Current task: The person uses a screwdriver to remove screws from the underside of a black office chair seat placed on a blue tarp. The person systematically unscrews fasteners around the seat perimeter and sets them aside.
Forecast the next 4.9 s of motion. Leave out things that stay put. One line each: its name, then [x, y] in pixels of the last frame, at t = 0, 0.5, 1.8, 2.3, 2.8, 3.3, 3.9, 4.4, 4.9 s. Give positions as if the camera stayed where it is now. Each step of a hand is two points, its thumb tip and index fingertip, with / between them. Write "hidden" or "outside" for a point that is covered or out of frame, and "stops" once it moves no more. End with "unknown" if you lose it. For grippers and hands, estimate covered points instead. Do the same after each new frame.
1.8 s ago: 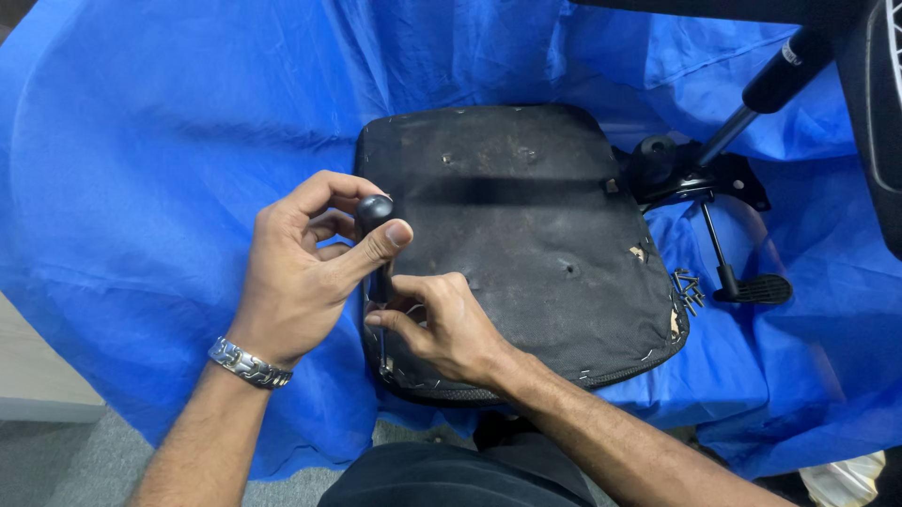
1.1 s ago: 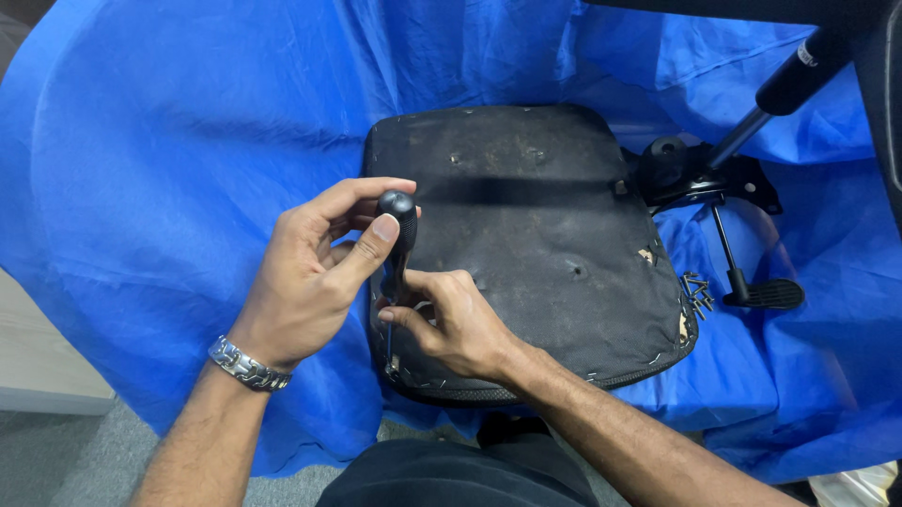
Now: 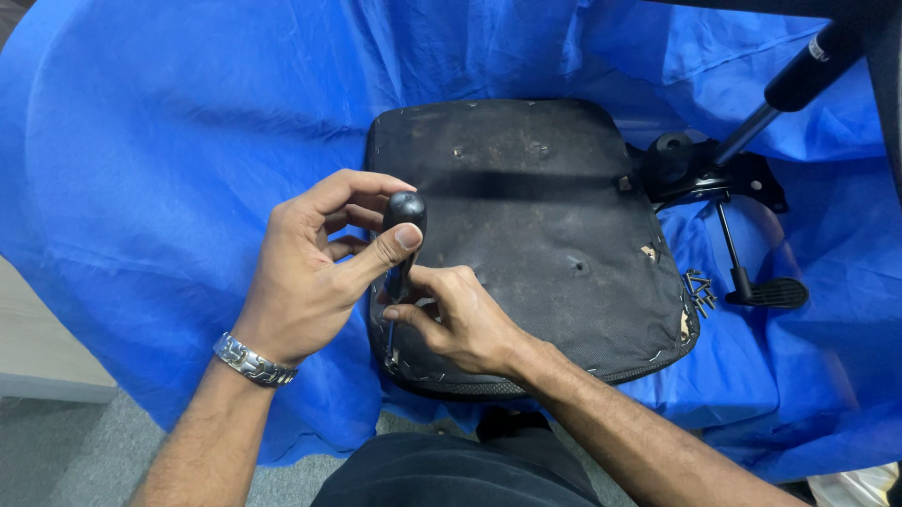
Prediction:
black-handled screwdriver: [397, 268] [399, 271] [366, 259] [393, 265] [393, 269] [374, 242] [375, 266] [357, 231] [403, 259]
left hand: [421, 237]/[412, 200] [424, 241]/[412, 205] [418, 231]/[383, 228] [428, 236]/[408, 195] [409, 212]/[428, 202] [420, 212]/[354, 215] [357, 193]/[400, 194] [394, 198]/[335, 212] [398, 208]/[443, 217]
right hand: [389, 313]/[393, 306] [390, 317]/[403, 313] [377, 337]/[374, 319] [383, 326]/[401, 325] [383, 323]/[401, 320] [377, 325]/[378, 326] [381, 332]/[380, 333] [375, 338]/[365, 334] [391, 338]/[387, 340]

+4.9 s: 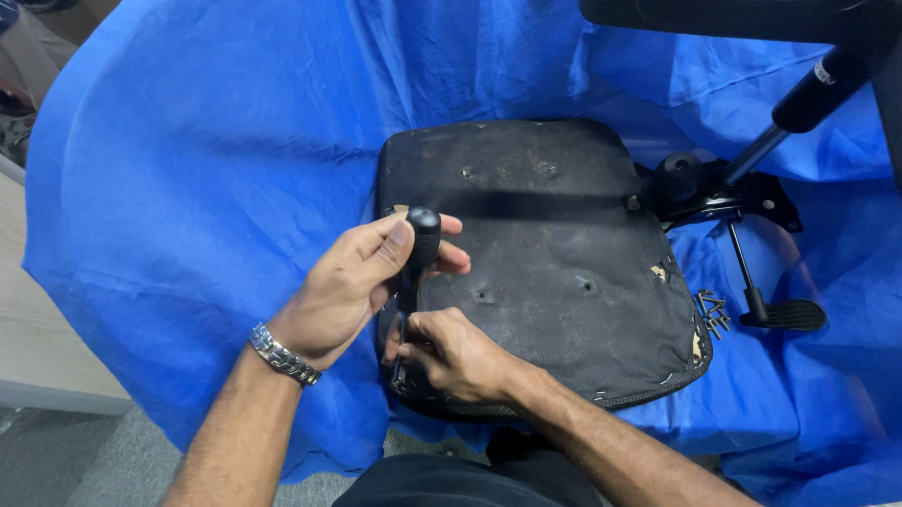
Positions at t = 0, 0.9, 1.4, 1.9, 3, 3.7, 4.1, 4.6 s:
black-handled screwdriver: [411, 275] [397, 275] [384, 248] [392, 264] [383, 279] [409, 272] [451, 275] [521, 287]
left hand: [408, 226]/[450, 235] [372, 232]/[436, 239] [425, 229]/[380, 229] [404, 265]/[419, 244] [427, 286]/[398, 279] [444, 297]/[384, 296] [469, 286]/[406, 306] [395, 372]/[380, 366]
right hand: [399, 352]/[395, 354] [397, 358]/[395, 358] [396, 359]/[390, 353] [395, 358]/[398, 355] [405, 372]/[389, 363] [384, 381]/[381, 338] [418, 324]/[430, 313] [500, 275]/[491, 288]

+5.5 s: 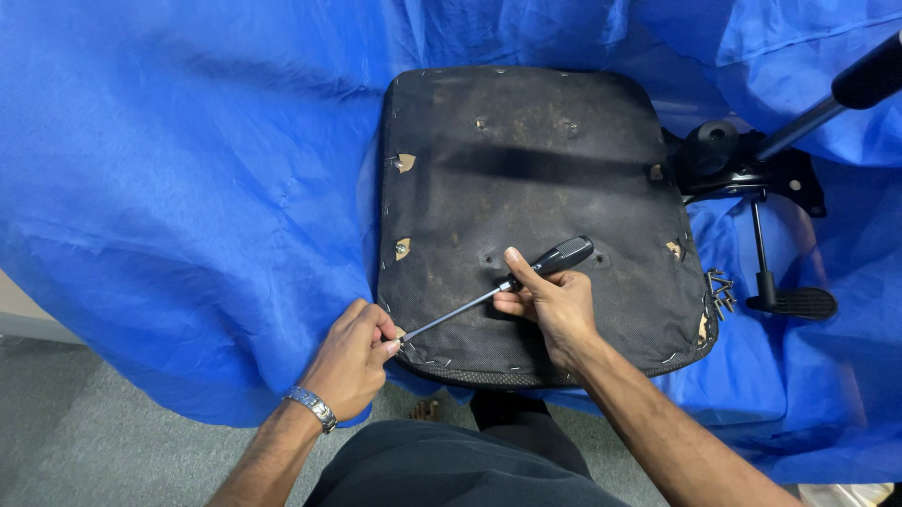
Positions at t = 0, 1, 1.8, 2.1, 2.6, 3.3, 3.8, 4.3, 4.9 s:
black-handled screwdriver: [521, 279] [528, 280] [521, 293] [518, 296] [516, 291] [523, 302] [523, 302] [527, 309] [560, 299]
left hand: [393, 339]/[389, 337] [398, 355]/[387, 338] [399, 350]/[383, 344] [395, 345]/[392, 339] [397, 348]/[393, 342] [393, 339]/[389, 334] [400, 345]/[395, 336] [391, 353]/[391, 341] [408, 352]/[393, 350]
right hand: [513, 257]/[514, 284] [525, 260]/[525, 268] [511, 320]/[550, 274] [511, 313]/[532, 272] [513, 305]/[533, 280] [519, 313]/[541, 294] [520, 308]/[538, 298] [526, 319]/[554, 303] [559, 304]/[589, 303]

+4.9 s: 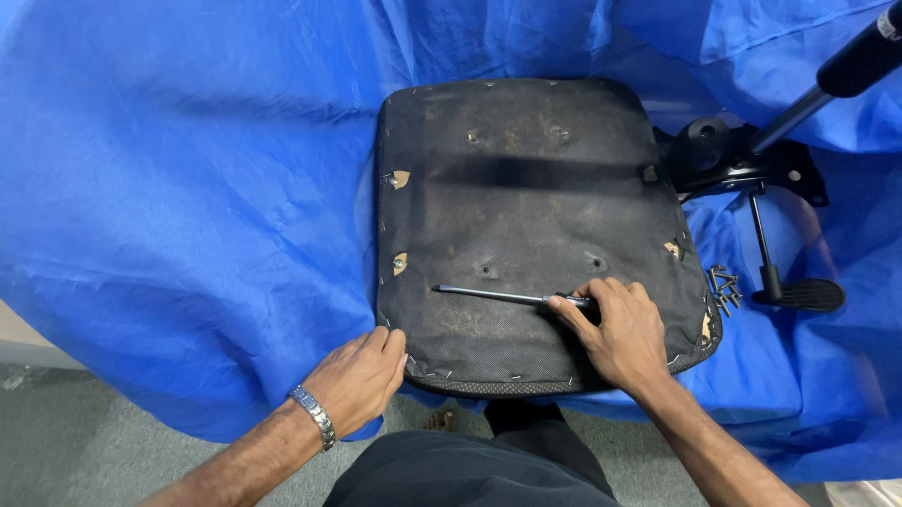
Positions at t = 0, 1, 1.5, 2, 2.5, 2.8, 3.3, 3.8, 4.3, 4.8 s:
black-handled screwdriver: [552, 301] [526, 324] [518, 337] [517, 337] [538, 324] [519, 329] [520, 320] [543, 296] [543, 295] [536, 302]
left hand: [404, 361]/[390, 359] [402, 353]/[389, 356] [397, 344]/[391, 348] [387, 337]/[390, 346] [392, 344]/[382, 354] [396, 344]/[373, 371] [400, 353]/[387, 353] [402, 356]/[388, 351] [373, 373]/[396, 345] [400, 354]/[389, 351]
right hand: [552, 307]/[583, 305] [518, 341]/[542, 316] [514, 349]/[539, 330] [515, 344]/[538, 333] [534, 337]/[561, 312] [514, 344]/[539, 317] [520, 335]/[540, 310] [540, 306]/[564, 290] [541, 303]/[565, 289] [540, 314]/[555, 292]

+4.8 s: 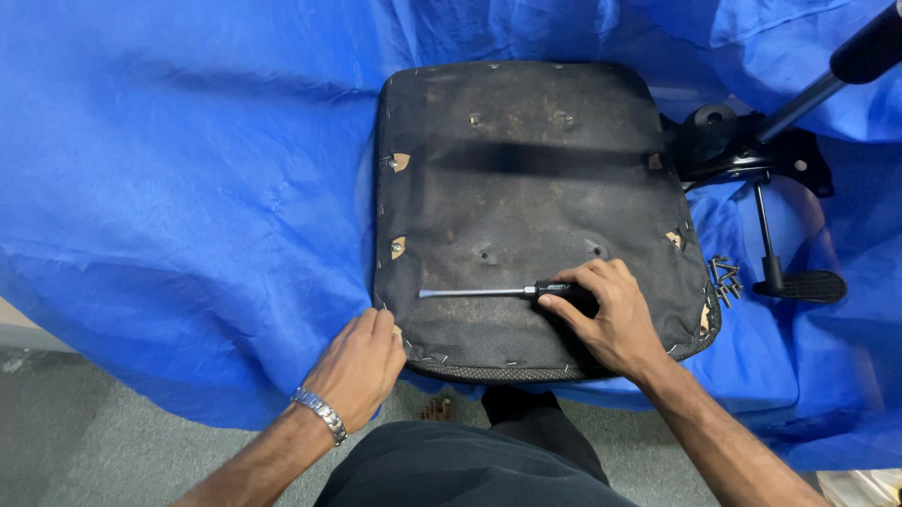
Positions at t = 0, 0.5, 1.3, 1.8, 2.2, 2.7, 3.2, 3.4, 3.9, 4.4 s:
black-handled screwdriver: [537, 290] [519, 318] [511, 383] [516, 393] [514, 397] [515, 398] [532, 368] [532, 337] [507, 282] [509, 274]
left hand: [399, 342]/[388, 339] [392, 345]/[383, 340] [390, 345]/[383, 339] [390, 347]/[383, 342] [395, 330]/[384, 338] [395, 331]/[383, 341] [392, 342]/[392, 338] [376, 366]/[390, 339] [394, 348]/[386, 341] [399, 332]/[386, 332]
right hand: [542, 302]/[557, 280] [526, 333]/[535, 309] [517, 407]/[534, 382] [519, 408]/[540, 401] [514, 415]/[534, 408] [515, 412]/[531, 409] [538, 385]/[560, 388] [536, 353]/[547, 353] [508, 293]/[521, 302] [510, 282]/[521, 302]

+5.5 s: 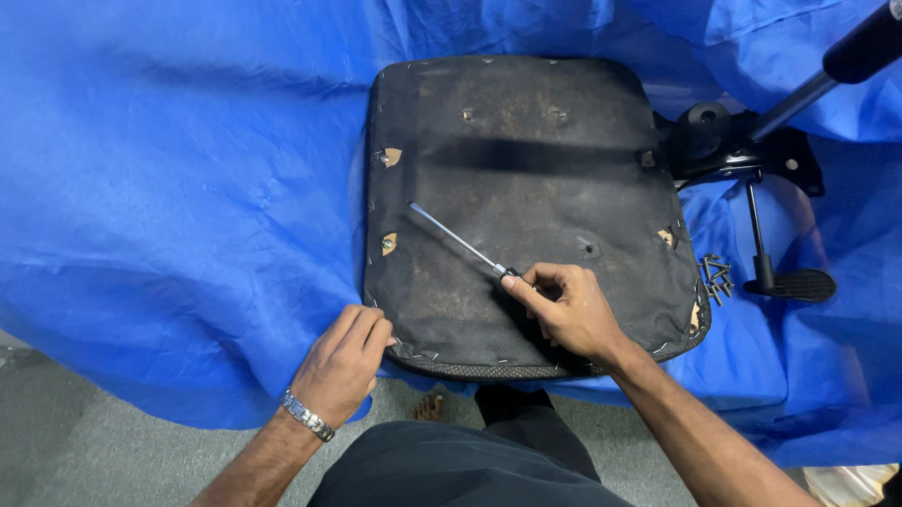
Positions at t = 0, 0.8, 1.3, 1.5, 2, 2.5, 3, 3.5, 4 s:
black-handled screwdriver: [509, 275] [438, 237] [393, 249] [385, 255] [370, 258] [366, 256] [359, 265] [353, 268] [333, 281]
right hand: [509, 282]/[517, 304] [449, 225]/[453, 197] [375, 236]/[391, 222] [364, 245]/[377, 217] [347, 269]/[360, 218] [345, 274]/[356, 214] [336, 290]/[339, 221] [331, 301]/[334, 229] [269, 319]/[319, 276]

